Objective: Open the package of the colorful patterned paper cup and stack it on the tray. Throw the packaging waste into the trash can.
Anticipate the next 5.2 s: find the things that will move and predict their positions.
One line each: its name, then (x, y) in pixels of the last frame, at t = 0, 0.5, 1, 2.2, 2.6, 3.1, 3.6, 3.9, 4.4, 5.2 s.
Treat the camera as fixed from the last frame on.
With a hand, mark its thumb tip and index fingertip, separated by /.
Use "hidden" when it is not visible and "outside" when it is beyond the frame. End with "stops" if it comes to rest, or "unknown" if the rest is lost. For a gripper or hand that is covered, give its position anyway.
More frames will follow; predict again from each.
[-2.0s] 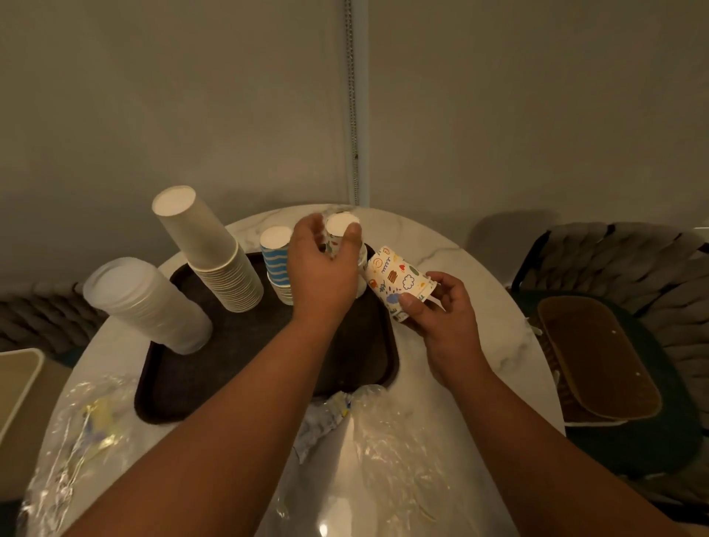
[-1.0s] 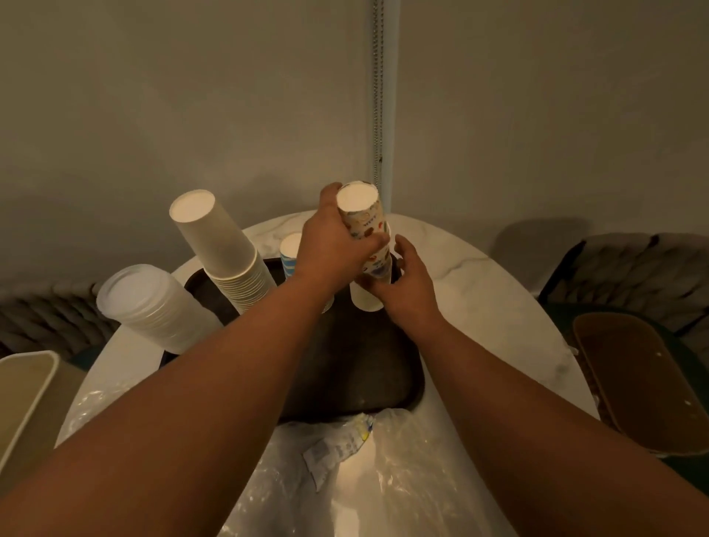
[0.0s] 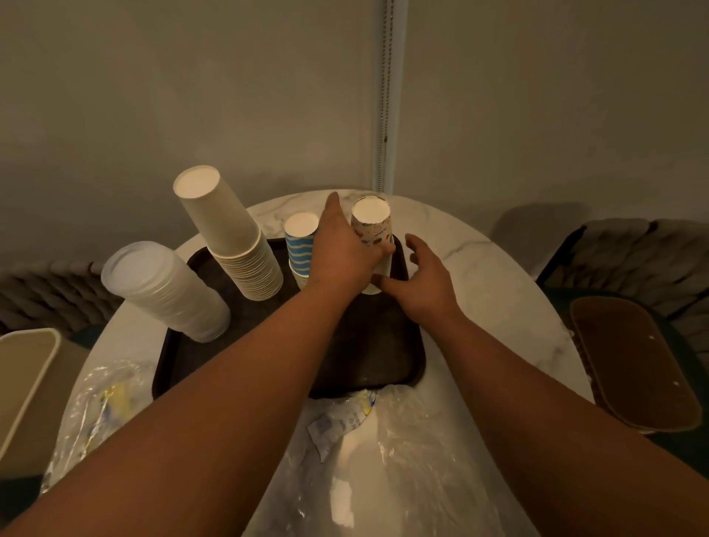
clear plastic wrapper: (427, 460) (427, 460) (435, 453) (478, 470) (482, 463) (486, 460) (509, 449) (511, 445) (498, 458) (497, 450)
left hand: (396, 245)/(333, 191) (405, 381)/(390, 340) (429, 397)/(430, 403) (361, 477)/(372, 456) (450, 484)/(443, 485) (455, 480)/(457, 466) (483, 486)/(489, 447) (489, 509)/(490, 468) (494, 437)/(479, 430) (494, 491)/(504, 449)
right hand: (371, 272)/(403, 232) (450, 363)/(461, 345) (405, 456)/(458, 372) (436, 523)/(433, 437) outside/(436, 457) (465, 534)/(459, 493) (500, 504)/(515, 458) (502, 522)/(512, 450) (532, 461)/(537, 472) (520, 496)/(531, 442)

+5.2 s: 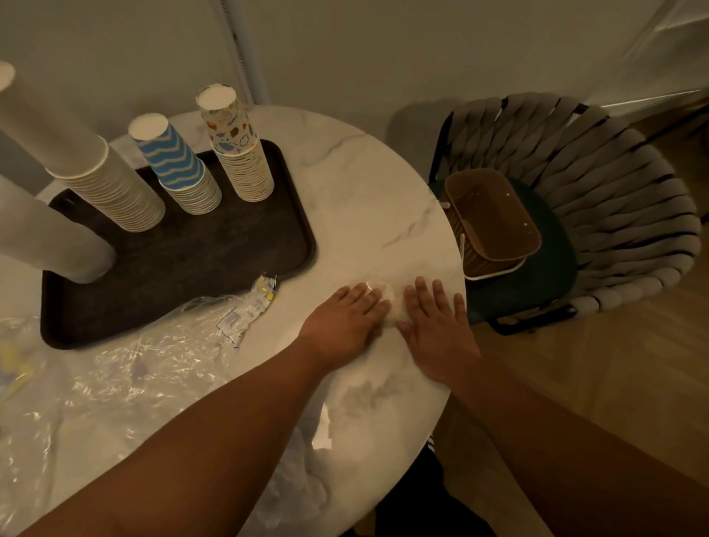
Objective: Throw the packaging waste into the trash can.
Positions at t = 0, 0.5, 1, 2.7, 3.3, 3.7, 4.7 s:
clear plastic wrapper: (389, 301) (358, 244) (27, 307) hidden hidden outside hidden
left hand: (381, 323)/(388, 294) (345, 252)/(344, 253) (49, 332)/(35, 314) unknown
right hand: (398, 318)/(408, 283) (346, 241)/(354, 248) outside/(10, 291) unknown

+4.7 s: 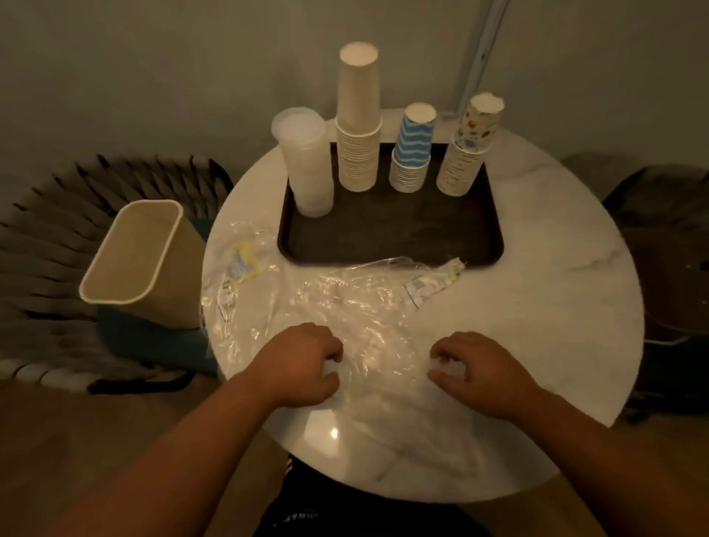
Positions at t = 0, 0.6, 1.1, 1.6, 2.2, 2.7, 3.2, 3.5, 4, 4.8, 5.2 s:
translucent plastic wrapper: (388, 387) (403, 409) (389, 411) (387, 451) (373, 446) (420, 426) (428, 433) (435, 424) (444, 441) (470, 412) (486, 397)
left hand: (341, 378)/(339, 361) (361, 436)/(346, 384) (351, 429)/(345, 382) (311, 454)/(324, 426) (328, 458)/(334, 445) (447, 389)/(457, 376) (449, 394)/(446, 379) (419, 382)/(432, 374) (406, 456)/(430, 442) (451, 424)/(454, 407) (454, 380)/(455, 389)
right hand: (425, 374)/(429, 363) (457, 404)/(457, 374) (423, 439)/(441, 390) (347, 469)/(362, 413) (365, 474)/(374, 411) (380, 476)/(395, 449) (438, 454)/(447, 430) (417, 468)/(430, 417) (434, 498)/(446, 434) (483, 397)/(491, 407) (514, 391)/(492, 422)

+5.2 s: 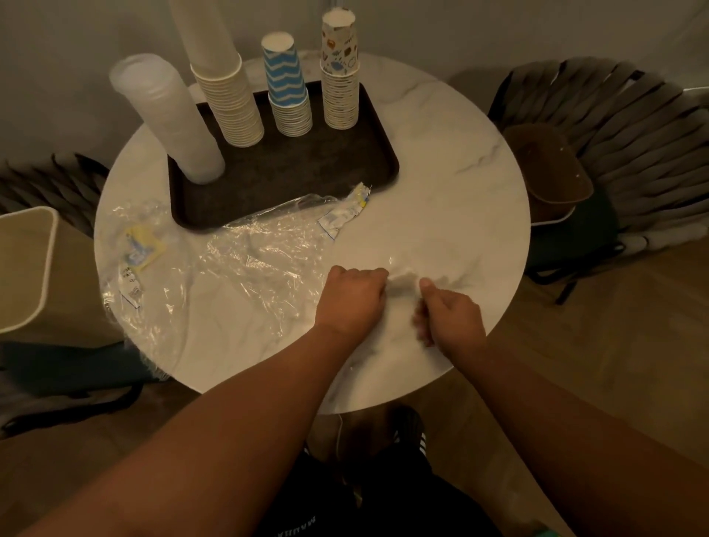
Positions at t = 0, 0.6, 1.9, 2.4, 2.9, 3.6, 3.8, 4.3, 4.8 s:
translucent plastic wrapper: (402, 292) (328, 219) hidden hidden (88, 294) hidden hidden hidden hidden
clear plastic wrapper with white barcode label: (271, 252) (271, 252) (271, 252) (271, 252) (271, 252) (271, 252) (271, 252) (291, 262) (302, 264)
left hand: (373, 287)/(375, 295) (306, 219)/(304, 201) unknown
right hand: (423, 278)/(414, 313) (328, 204)/(322, 205) (35, 242)/(60, 223) (54, 247)/(63, 227) (54, 245)/(65, 228) (70, 180)/(72, 177) (222, 171)/(220, 168) (322, 263)/(329, 263) (349, 255)/(339, 261)

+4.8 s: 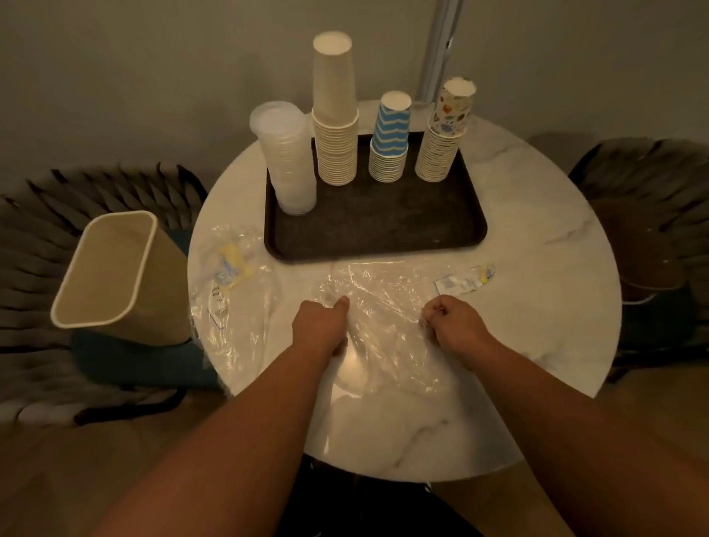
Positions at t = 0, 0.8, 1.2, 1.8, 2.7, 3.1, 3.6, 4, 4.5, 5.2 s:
clear plastic wrapper with white barcode label: (385, 316) (410, 316) (415, 322) (426, 326) (427, 296) (440, 295) (433, 294) (445, 299) (417, 289) (418, 294)
left hand: (347, 290)/(340, 324) (358, 307)/(367, 320) (327, 293)/(328, 299) (393, 379)/(400, 327) (377, 288)/(375, 263) (420, 314)/(427, 284) (419, 304)/(414, 266) (448, 327)/(454, 296) (429, 327)/(433, 314) (405, 322)/(411, 294)
right hand: (431, 314)/(421, 318) (466, 312)/(454, 314) (497, 307)/(508, 302) (449, 377)/(443, 320) (464, 288)/(465, 303) (467, 294)/(485, 283) (435, 313)/(440, 280) (512, 297)/(549, 303) (431, 310)/(433, 304) (456, 299)/(460, 295)

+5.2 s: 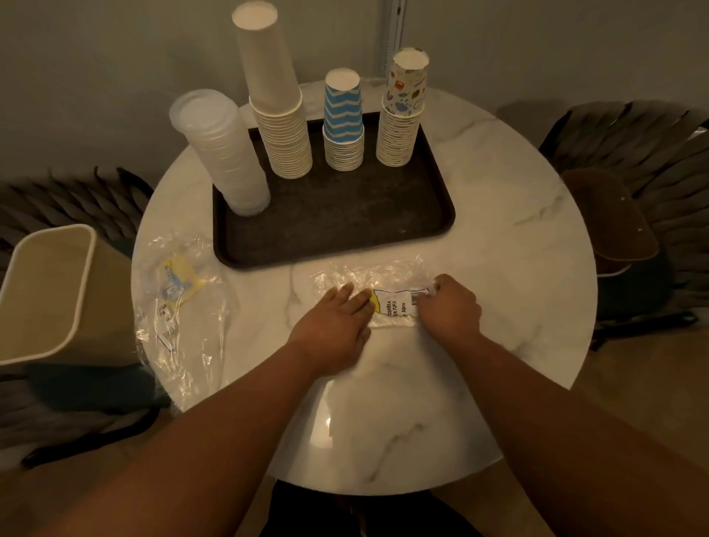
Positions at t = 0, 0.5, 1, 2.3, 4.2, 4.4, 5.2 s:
clear plastic wrapper with white barcode label: (382, 293) (340, 288) (339, 295) (49, 247) (45, 295) (45, 295) hidden
left hand: (370, 324)/(377, 293) (344, 331)/(357, 306) (316, 296)/(311, 300) (28, 243)/(38, 231) unknown
right hand: (424, 294)/(429, 289) (322, 290)/(354, 275) (358, 286)/(380, 275) (77, 235)/(73, 228) (67, 264)/(82, 233) (47, 258)/(57, 228) (249, 335)/(262, 331)

